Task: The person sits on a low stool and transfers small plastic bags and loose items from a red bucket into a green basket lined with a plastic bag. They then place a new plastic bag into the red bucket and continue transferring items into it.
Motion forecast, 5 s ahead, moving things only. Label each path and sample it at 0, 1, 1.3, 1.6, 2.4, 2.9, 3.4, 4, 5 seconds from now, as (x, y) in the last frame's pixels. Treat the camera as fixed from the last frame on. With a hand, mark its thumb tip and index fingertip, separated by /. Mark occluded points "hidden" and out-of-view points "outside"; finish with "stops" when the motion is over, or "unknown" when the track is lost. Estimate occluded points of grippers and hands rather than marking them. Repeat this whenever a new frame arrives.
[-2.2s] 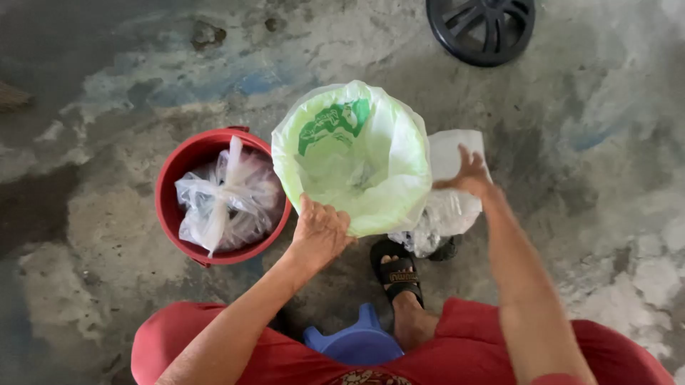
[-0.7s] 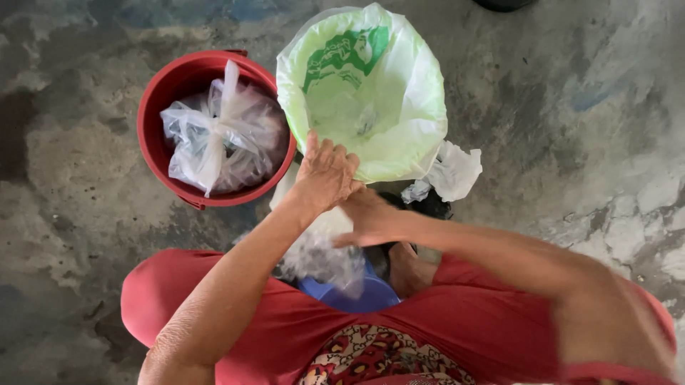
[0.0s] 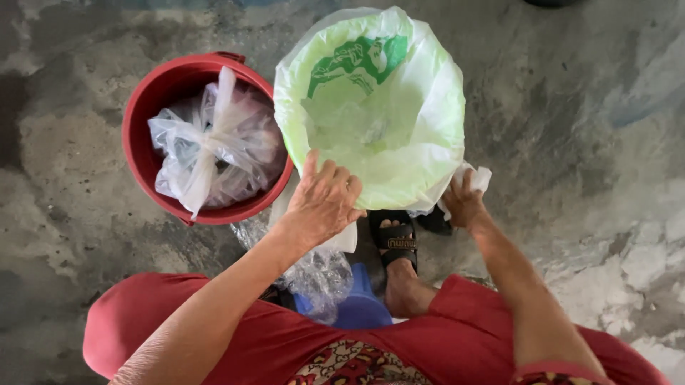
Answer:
white plastic bag with red print: (471, 184) (367, 217) (367, 217) (367, 217) (367, 217) (367, 217) (367, 217) (360, 221) (367, 214)
dark green crumpled wad: (435, 221) (437, 210) (431, 212) (442, 202) (383, 138) (388, 139) (387, 146) stops
left hand: (363, 216)/(345, 183) (364, 206)/(348, 175) (363, 202)/(345, 173) (362, 199)/(348, 170) (353, 204)/(347, 176) (350, 196)/(343, 174) (352, 192)/(345, 179) (350, 206)/(344, 182) (350, 202)/(344, 183)
right hand: (453, 225)/(444, 186) (439, 213)/(448, 190) (433, 219)/(450, 192) (443, 194)/(450, 185) (404, 134)/(387, 114) (393, 105)/(393, 108) (503, 78)/(505, 59) (368, 206)/(380, 191) (345, 216)/(349, 206)

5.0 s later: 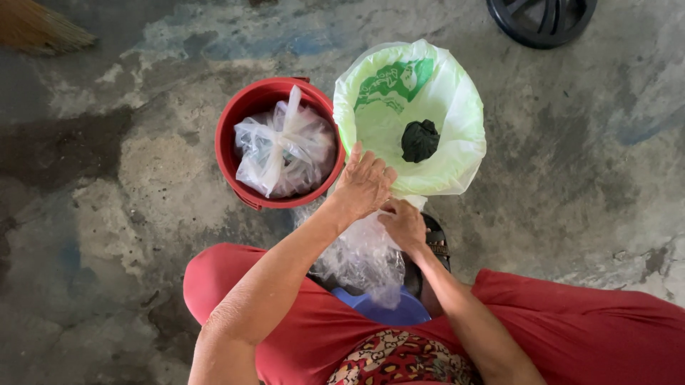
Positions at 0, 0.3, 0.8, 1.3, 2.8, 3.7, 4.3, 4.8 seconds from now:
clear crinkled plastic wrap: (362, 265) (362, 265) (362, 265) (362, 265) (362, 265) (362, 265) (362, 265) (357, 247)
white plastic bag with red print: (401, 209) (402, 223) (432, 246) (414, 139) (387, 140) (376, 114) (372, 80) (372, 80)
left hand: (387, 194)/(381, 178) (388, 194)/(384, 175) (418, 156)/(421, 146) (430, 169)/(404, 96) (359, 139)/(377, 121) (351, 157)/(351, 156) (350, 151)/(350, 153) (396, 184)/(372, 162)
right hand: (380, 217)/(383, 210) (397, 217)/(398, 214) (438, 225)/(430, 222) (437, 120)/(436, 118) (402, 126)/(389, 115) (363, 126)/(360, 93) (357, 237)/(345, 209) (380, 231)/(364, 228)

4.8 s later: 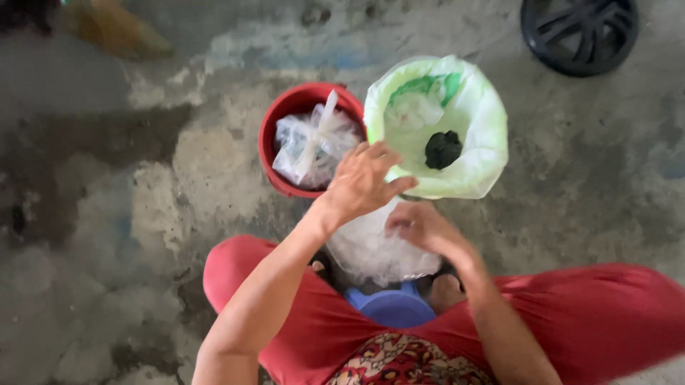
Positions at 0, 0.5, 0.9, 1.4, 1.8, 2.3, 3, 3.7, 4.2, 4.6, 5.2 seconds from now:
clear crinkled plastic wrap: (380, 248) (466, 195) (446, 159) (435, 150) (413, 130) (393, 118) (396, 117) (384, 115) stops
left hand: (417, 184)/(398, 164) (460, 192)/(463, 154) (431, 145)/(435, 125) (410, 160)/(427, 126) (390, 192)/(391, 173) (393, 180)/(391, 166) (401, 184)/(398, 172) (395, 181)/(393, 168) (390, 181)/(401, 173) (382, 181)/(391, 180) (386, 186)/(392, 180)
right hand: (403, 234)/(388, 229) (477, 174)/(470, 161) (520, 151)/(483, 137) (436, 156)/(430, 145) (421, 141)/(430, 126) (397, 137)/(400, 120) (398, 134)/(392, 121) (404, 148)/(398, 103) (401, 147)/(391, 135) (394, 149)/(376, 140) (382, 143)/(380, 142)

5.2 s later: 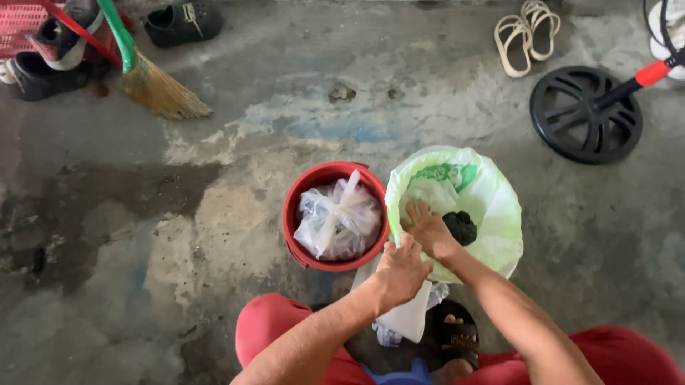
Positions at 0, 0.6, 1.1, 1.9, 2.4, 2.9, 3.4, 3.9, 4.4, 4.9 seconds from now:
white foam sheet: (399, 308) (399, 308) (390, 330) (436, 300) (443, 223) (479, 227) (464, 215) (463, 213) (456, 216) (456, 216)
left hand: (415, 277)/(421, 270) (417, 269)/(413, 259) (415, 274)/(409, 264) (473, 278)/(468, 212) (402, 184)/(417, 165) (459, 226)/(475, 207) (423, 284)/(424, 265) (417, 267)/(419, 269) (421, 282)/(423, 261) (411, 279)/(419, 261)
right hand: (409, 225)/(407, 223) (445, 329)/(437, 328) (402, 311)/(411, 295) (478, 218)/(480, 210) (486, 292)/(445, 273) (464, 221)/(472, 199) (461, 204)/(464, 197) (435, 211)/(428, 196) (473, 251)/(461, 231) (389, 355)/(380, 330)

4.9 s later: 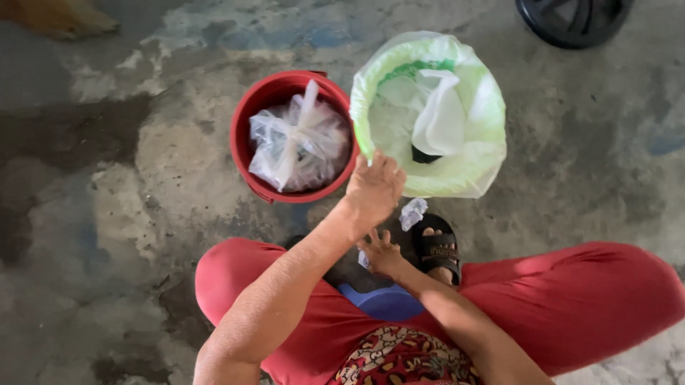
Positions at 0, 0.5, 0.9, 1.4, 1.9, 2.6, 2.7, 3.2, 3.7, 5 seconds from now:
crumpled paper ball: (366, 258) (367, 262) (480, 141) (410, 171) (420, 160) stops
smaller crumpled paper ball: (412, 213) (412, 213) (412, 213) (412, 213) (412, 213) (373, 242) (368, 256) (407, 77) (390, 78) (415, 79)
left hand: (387, 192)/(394, 172) (401, 195)/(392, 182) (390, 188)/(388, 178) (389, 182)/(388, 181) (392, 189)/(391, 176) (389, 176)/(385, 179) (383, 164)/(380, 168) (380, 158)/(374, 147) (376, 154)/(375, 149) (356, 115)/(347, 114)
right hand: (372, 265)/(361, 245) (363, 265)/(367, 251) (479, 155)/(498, 109) (416, 178)/(407, 157) (414, 236)/(404, 229) (375, 244)/(378, 218) (375, 261)/(374, 241) (418, 80)/(425, 62) (396, 85)/(403, 67) (432, 130)/(430, 102)

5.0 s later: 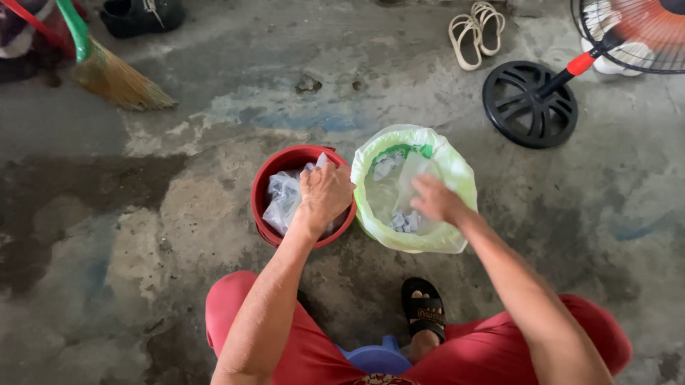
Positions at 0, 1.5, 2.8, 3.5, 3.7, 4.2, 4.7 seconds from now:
white liner bag with green print: (413, 189) (409, 207) (422, 201) (429, 198) (434, 197) (429, 195) (423, 194)
left hand: (348, 184)/(341, 182) (350, 179)/(349, 175) (353, 197)/(352, 190) (356, 194)/(354, 187) (370, 208)/(362, 189) (364, 193)/(364, 196) (385, 198)/(383, 172)
right hand: (412, 203)/(412, 181) (463, 205)/(464, 207) (377, 240)/(376, 207) (389, 243)/(384, 221) (393, 239)/(393, 216) (384, 244)/(383, 213) (374, 243)/(376, 226)

